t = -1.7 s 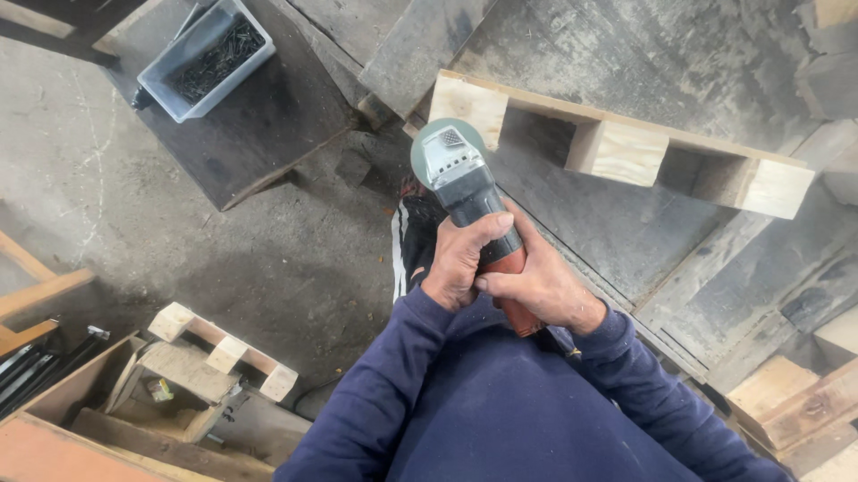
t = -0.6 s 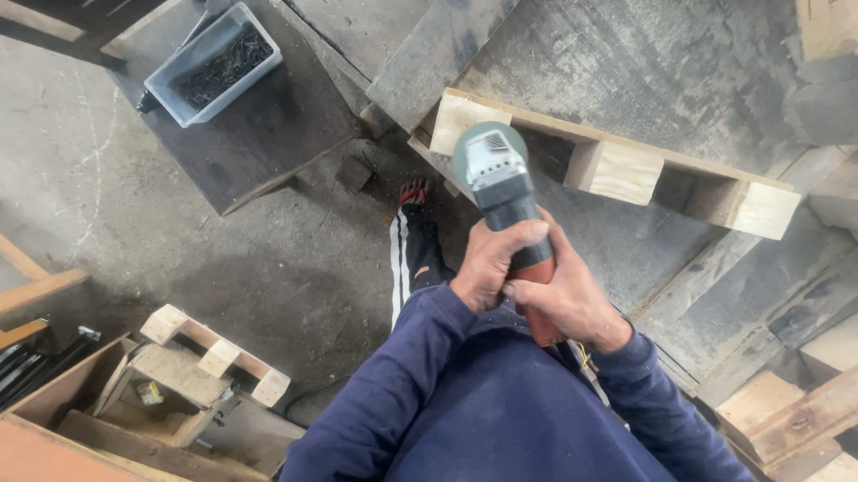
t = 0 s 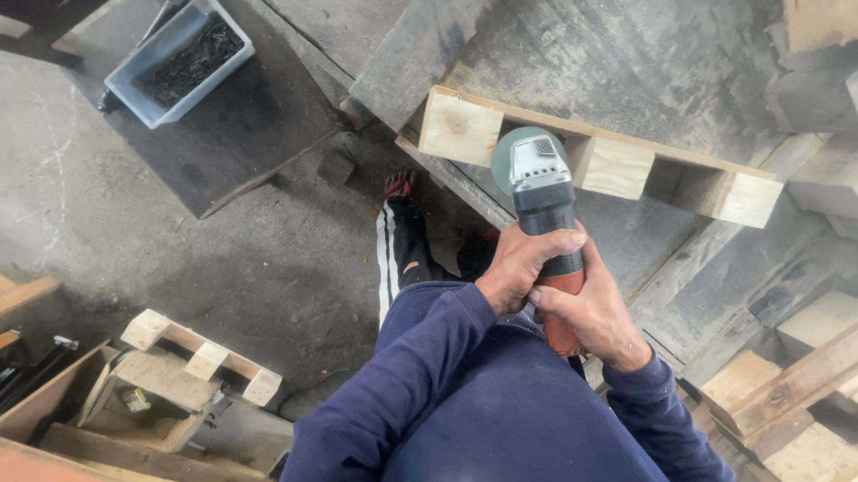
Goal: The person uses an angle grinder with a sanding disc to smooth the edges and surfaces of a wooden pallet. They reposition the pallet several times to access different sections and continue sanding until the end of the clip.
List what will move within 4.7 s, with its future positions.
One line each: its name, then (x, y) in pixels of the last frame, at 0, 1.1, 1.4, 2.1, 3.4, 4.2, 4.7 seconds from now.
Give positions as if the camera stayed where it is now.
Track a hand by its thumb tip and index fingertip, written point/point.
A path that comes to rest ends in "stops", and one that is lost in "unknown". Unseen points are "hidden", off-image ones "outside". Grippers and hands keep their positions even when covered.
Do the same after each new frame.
orange and black angle grinder: (547, 228) (544, 188) (574, 160) (563, 104) (672, 153) (735, 146) (783, 134)
left hand: (575, 237)/(576, 230) (573, 186)/(571, 178) (606, 158)/(604, 151) (589, 98)/(581, 93) (705, 161)/(691, 161) (759, 159)/(735, 160) (802, 150)/(759, 157)
right hand: (531, 293)/(557, 222) (537, 247)/(562, 177) (569, 216)/(595, 143) (575, 163)/(581, 88) (669, 211)/(687, 146) (697, 181)/(745, 148) (754, 149)/(771, 139)

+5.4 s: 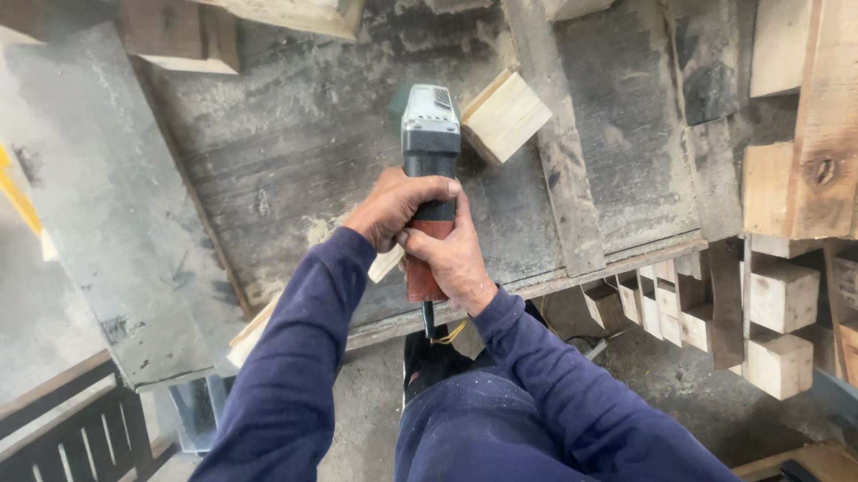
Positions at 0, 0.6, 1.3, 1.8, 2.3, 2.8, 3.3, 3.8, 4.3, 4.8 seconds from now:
orange and black angle grinder: (430, 181) (415, 337) (470, 361) (380, 361) (268, 380) (245, 361) (235, 376) (231, 364) (225, 384) (192, 377)
wooden pallet plank with three blocks: (383, 252) (383, 252) (383, 252) (383, 252) (315, 225) (315, 222) (309, 221) (312, 223) (310, 226) (314, 217)
left hand: (449, 185)/(447, 191) (439, 357)/(438, 334) (493, 409)/(493, 336) (242, 389)/(197, 374) (191, 338)/(121, 284) (198, 331)/(134, 280) (195, 329)/(132, 280) (195, 332)/(136, 282) (192, 334)/(135, 281) (196, 331)/(145, 275)
right hand: (402, 234)/(426, 191) (419, 406)/(433, 313) (455, 406)/(468, 346) (362, 407)/(381, 339) (250, 427)/(284, 351) (224, 408)/(267, 332) (209, 416)/(256, 335) (207, 411)/(256, 338) (200, 424)/(242, 345) (173, 425)/(216, 343)

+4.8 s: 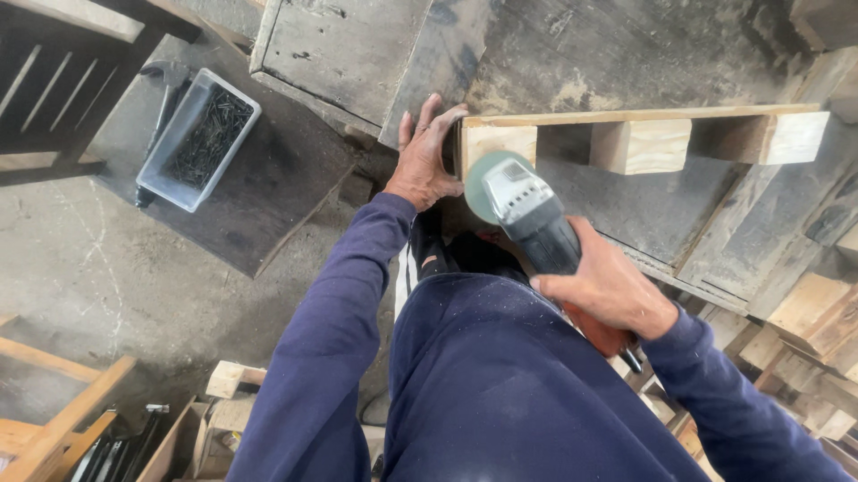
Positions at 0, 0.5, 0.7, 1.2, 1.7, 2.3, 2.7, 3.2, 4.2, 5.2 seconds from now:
orange and black angle grinder: (547, 248) (558, 245) (579, 261) (627, 308) (688, 375) (713, 389) (665, 415) (606, 417) (618, 375) (587, 346)
wooden pallet plank with three blocks: (643, 138) (644, 145) (638, 145) (650, 147) (590, 122) (647, 136) (676, 109) (644, 117) (605, 52) (605, 33)
left hand: (471, 196)/(464, 114) (465, 199)/(466, 116) (458, 199)/(459, 117) (489, 223)/(488, 112) (494, 216)/(485, 140) (596, 258)/(578, 234) (647, 256)/(620, 217) (713, 170)/(775, 131) (712, 238)/(676, 228) (674, 242)/(667, 238)
right hand: (540, 287)/(563, 223) (547, 286)/(572, 231) (561, 292)/(586, 236) (607, 336)/(626, 292) (672, 393)/(677, 363) (701, 396)/(687, 377) (656, 416)/(631, 394) (602, 425)/(596, 394) (622, 378)/(609, 356) (597, 345)/(580, 327)

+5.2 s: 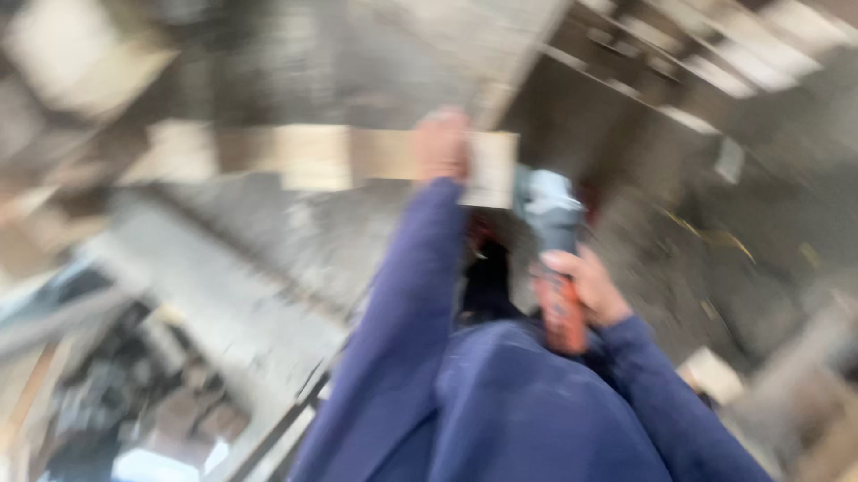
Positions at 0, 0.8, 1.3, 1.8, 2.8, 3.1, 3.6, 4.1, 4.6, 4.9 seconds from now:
orange and black angle grinder: (558, 254) (574, 239) (541, 223) (551, 224) (551, 220) (547, 226) (545, 211) (545, 228) (542, 266) (542, 266)
wooden pallet plank with three blocks: (316, 157) (354, 129) (304, 131) (320, 144) (317, 141) (313, 145) (314, 140) (312, 140) (324, 145) (325, 148)
left hand: (466, 115)/(469, 113) (486, 90)/(489, 111) (440, 85)/(442, 105) (442, 92)/(444, 113) (443, 94)/(445, 118) (443, 94)/(445, 119) (443, 93)/(445, 115) (441, 90)/(442, 112) stops
right hand: (548, 254)/(539, 248) (567, 237)/(545, 228) (538, 231)/(525, 235) (547, 225)/(538, 226) (547, 226)/(535, 224) (544, 227)/(533, 220) (542, 213)/(531, 221) (545, 233)/(533, 229) (540, 273)/(523, 269) (543, 271)/(525, 267)

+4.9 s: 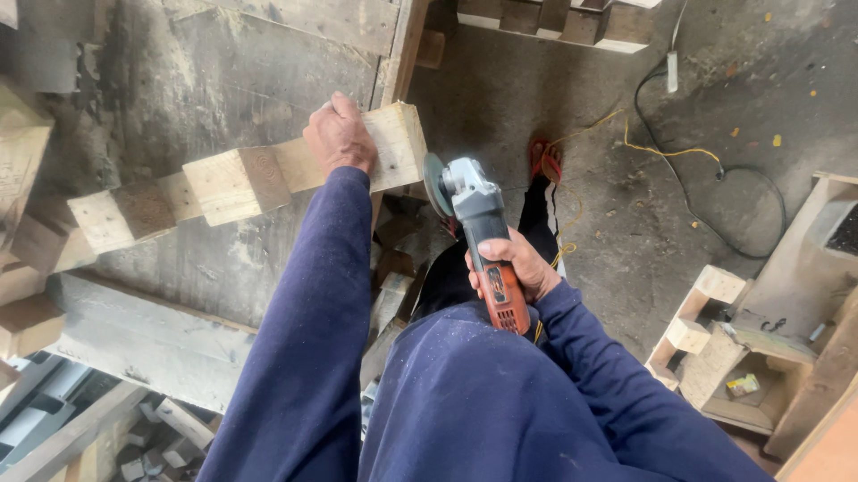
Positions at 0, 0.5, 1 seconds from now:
orange and black angle grinder: (485, 241) (490, 211) (486, 205)
right hand: (485, 246)/(472, 247) (484, 216)/(476, 213) (486, 209)/(476, 207)

